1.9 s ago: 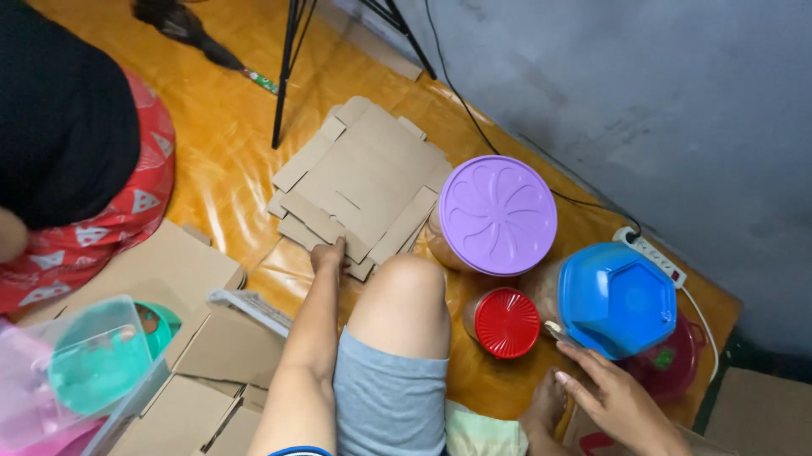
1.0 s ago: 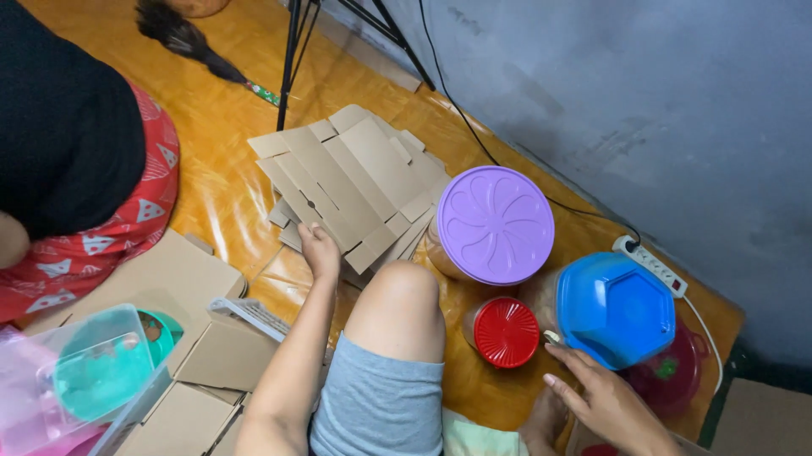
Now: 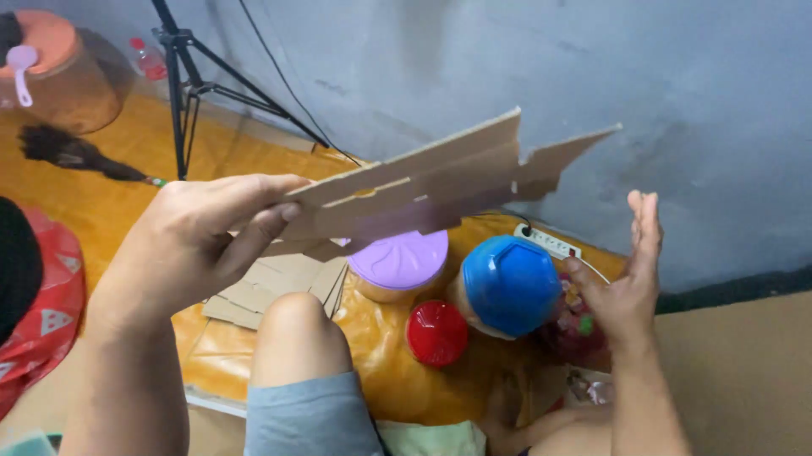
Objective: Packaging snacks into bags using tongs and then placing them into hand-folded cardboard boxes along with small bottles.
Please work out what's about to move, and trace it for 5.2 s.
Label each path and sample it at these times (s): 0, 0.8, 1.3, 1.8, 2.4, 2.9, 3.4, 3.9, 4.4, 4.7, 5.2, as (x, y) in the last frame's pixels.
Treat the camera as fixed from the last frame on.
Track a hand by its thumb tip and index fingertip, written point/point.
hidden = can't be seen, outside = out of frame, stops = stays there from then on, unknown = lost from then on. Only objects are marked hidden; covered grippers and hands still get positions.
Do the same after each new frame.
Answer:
folding cardboard box: (425, 187) (501, 274) (542, 226) (792, 353) outside outside outside outside outside outside outside
left hand: (282, 211)/(297, 189) (420, 252)/(421, 245) (468, 204)/(475, 204) (737, 376)/(740, 365) outside (652, 437)/(642, 439) (667, 451)/(658, 447) (724, 413)/(710, 388) outside outside (632, 446)/(621, 442)
right hand: (571, 258)/(655, 200) (593, 264)/(601, 262) outside/(806, 437) outside outside outside outside outside outside outside outside

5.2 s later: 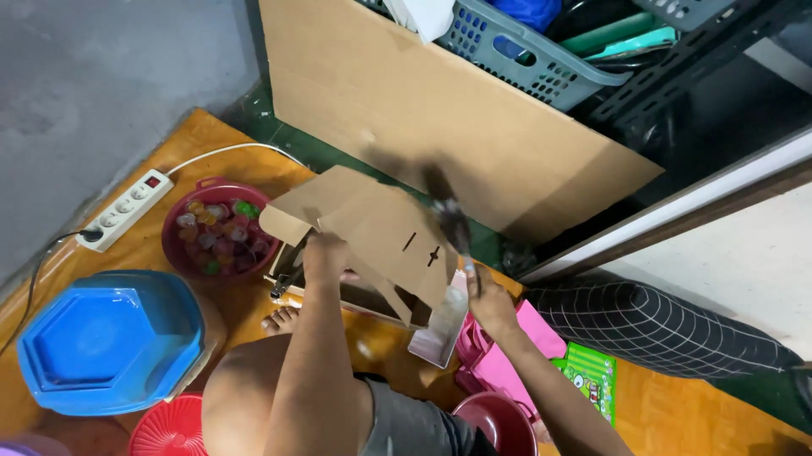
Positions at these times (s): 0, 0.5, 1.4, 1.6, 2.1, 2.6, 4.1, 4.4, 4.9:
folding cardboard box: (368, 234) (371, 237) (286, 118) (179, 101) (104, 428) outside outside outside outside
feather duster with blue handle: (448, 213) (375, 235) (431, 242) (415, 259) (380, 244) stops
left hand: (347, 259)/(346, 260) (330, 250)/(329, 257) (320, 174)/(309, 150) (210, 217)/(201, 179) outside outside outside outside outside
right hand: (469, 271)/(470, 269) (455, 305)/(450, 289) (424, 314)/(429, 311) (402, 324)/(410, 326) (379, 270)/(374, 279) (181, 315)/(140, 282) outside outside outside

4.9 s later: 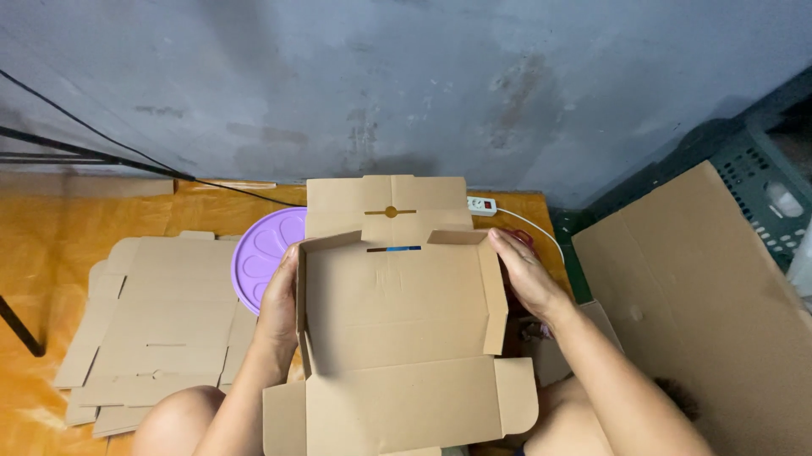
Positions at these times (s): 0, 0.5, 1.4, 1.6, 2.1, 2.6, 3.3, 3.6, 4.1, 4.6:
folding cardboard box: (398, 317) (399, 320) (404, 332) (405, 333) (395, 343) (414, 348) (400, 239) (350, 180) (397, 192) (402, 227)
left hand: (298, 246)/(313, 237) (309, 246)/(319, 237) (318, 243)/(322, 229) (319, 247)/(322, 233) (301, 246)/(313, 240) (324, 250)/(340, 249) (326, 254)/(328, 250) (341, 248)/(315, 243) (320, 275)/(337, 259) (279, 235)/(300, 207)
right hand: (499, 235)/(480, 229) (501, 226)/(470, 234) (500, 235)/(492, 232) (507, 214)/(465, 228) (475, 252)/(462, 238) (474, 262)/(470, 248) (501, 225)/(518, 193) (430, 275)/(462, 231) (465, 248)/(466, 215) (498, 244)/(479, 223)

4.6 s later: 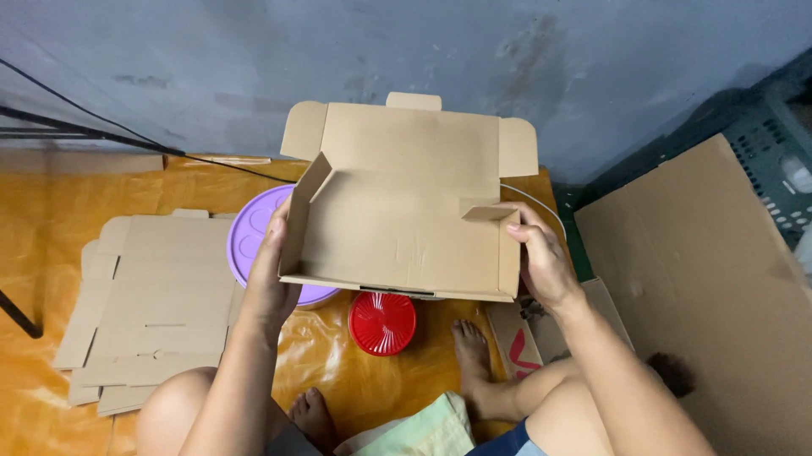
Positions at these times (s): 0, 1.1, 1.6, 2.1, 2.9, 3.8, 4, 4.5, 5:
folding cardboard box: (406, 209) (384, 224) (380, 238) (390, 234) (392, 258) (400, 236) (418, 225) (436, 222) (437, 219)
left hand: (275, 219)/(297, 187) (285, 213)/(295, 205) (276, 213)/(290, 205) (276, 206)/(307, 202) (281, 222)/(295, 210) (307, 225)/(308, 206) (343, 233)/(336, 207) (399, 220)/(363, 202) (388, 226)/(360, 204)
right hand: (508, 227)/(487, 204) (495, 220)/(493, 197) (487, 220)/(486, 211) (482, 217)/(474, 203) (492, 221)/(484, 209) (482, 214)/(486, 197) (495, 204)/(503, 199) (498, 208)/(521, 210) (503, 227)/(520, 205)

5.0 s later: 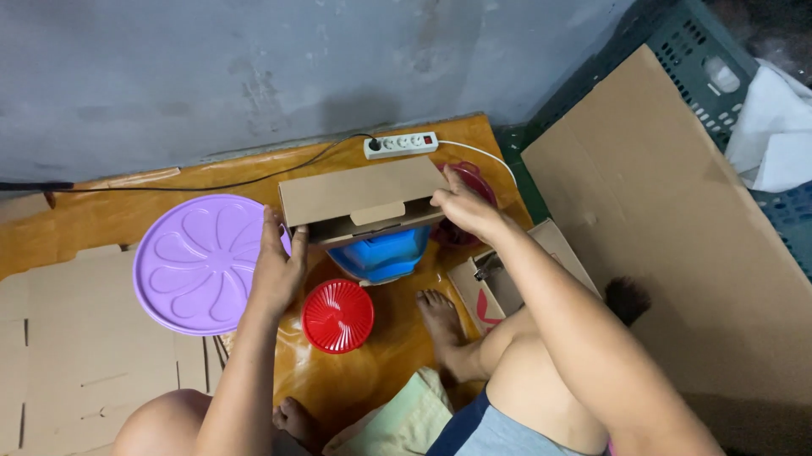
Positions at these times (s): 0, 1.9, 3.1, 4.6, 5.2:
clear water cup with red label: hidden (680, 320) (533, 288) (372, 330) (345, 349)
right hand: (430, 201)/(448, 170) (563, 176)/(585, 147) (529, 279)/(543, 283) (371, 341)/(354, 270) (360, 311)/(352, 279)

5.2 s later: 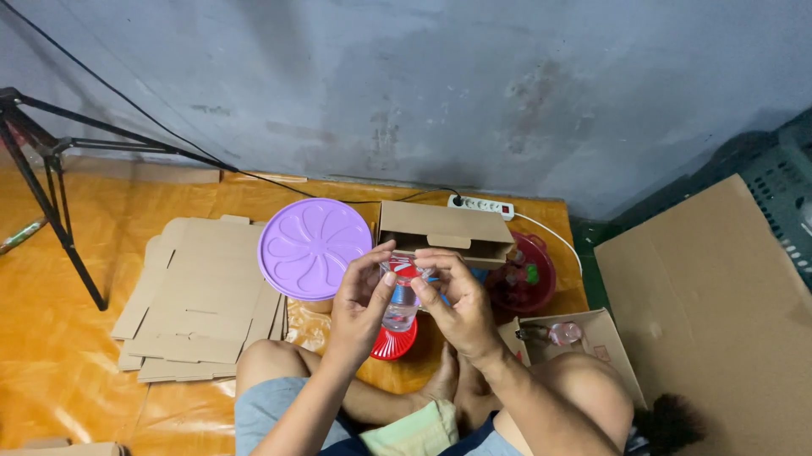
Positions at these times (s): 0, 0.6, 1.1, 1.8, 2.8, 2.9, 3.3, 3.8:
clear water cup with red label: (402, 289) (397, 293) (399, 295) (394, 296) (398, 294) (398, 294) (411, 275) (481, 243)
left hand: (393, 275)/(391, 253) (391, 272)/(391, 260) (389, 271)/(392, 262) (384, 268)/(392, 261) (389, 267)/(394, 261) (387, 268)/(393, 261) (390, 258)/(389, 235) (386, 256)/(370, 214)
right hand: (416, 280)/(417, 260) (419, 275)/(414, 263) (419, 274)/(414, 267) (412, 276)/(412, 265) (414, 272)/(414, 270) (413, 272)/(414, 270) (401, 282)/(432, 241) (489, 230)/(484, 226)

